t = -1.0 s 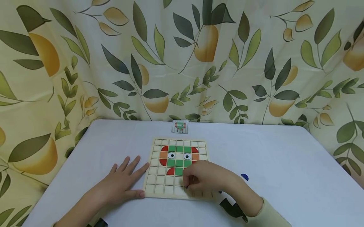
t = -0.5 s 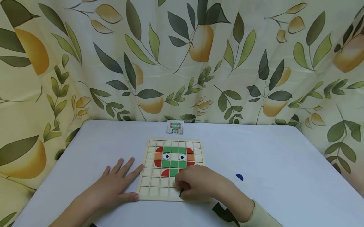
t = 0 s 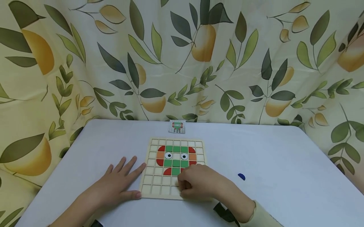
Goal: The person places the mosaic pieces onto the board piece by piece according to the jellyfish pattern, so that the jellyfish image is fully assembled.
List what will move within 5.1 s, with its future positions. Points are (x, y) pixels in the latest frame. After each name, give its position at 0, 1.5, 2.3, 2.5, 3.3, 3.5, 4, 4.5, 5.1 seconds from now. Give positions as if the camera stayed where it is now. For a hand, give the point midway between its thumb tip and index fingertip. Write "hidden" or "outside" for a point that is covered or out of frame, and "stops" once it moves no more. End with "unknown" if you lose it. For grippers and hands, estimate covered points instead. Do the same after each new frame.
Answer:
blue semicircle mosaic piece: hidden hidden (212, 169) (210, 164) (180, 177) (180, 181) (176, 181) stops
right hand: (189, 193) (213, 177) (219, 170) (215, 166) (186, 177) (185, 180) (188, 179) (185, 182) (212, 170)

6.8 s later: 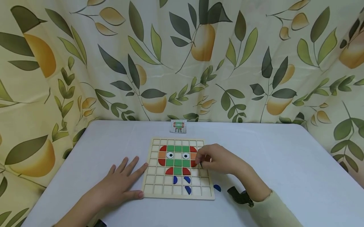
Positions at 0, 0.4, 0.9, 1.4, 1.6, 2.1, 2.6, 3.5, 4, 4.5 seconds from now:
blue semicircle mosaic piece: (201, 165) (190, 172) (180, 183) (178, 190) (178, 190) (175, 189) stops
blue semicircle mosaic piece: (217, 188) (217, 188) (217, 188) (217, 188) (217, 188) (217, 188) (217, 188) (216, 174) (207, 168) (197, 162)
right hand: (206, 164) (195, 171) (186, 182) (183, 185) (188, 186) (187, 190) (221, 178) (219, 171) (220, 170) (201, 163)

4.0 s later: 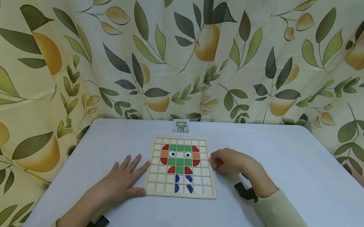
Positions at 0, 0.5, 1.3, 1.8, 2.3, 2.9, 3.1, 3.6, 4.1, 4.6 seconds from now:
blue semicircle mosaic piece: (209, 167) (199, 161) (168, 179) stops
blue semicircle mosaic piece: (243, 175) (243, 175) (243, 175) (243, 175) (243, 175) (242, 171) (240, 168) (229, 161) (202, 177) (173, 180)
right hand: (222, 169) (203, 162) (174, 177) (175, 173) (219, 156) (248, 171) (246, 170) (231, 167) (207, 174) (179, 182)

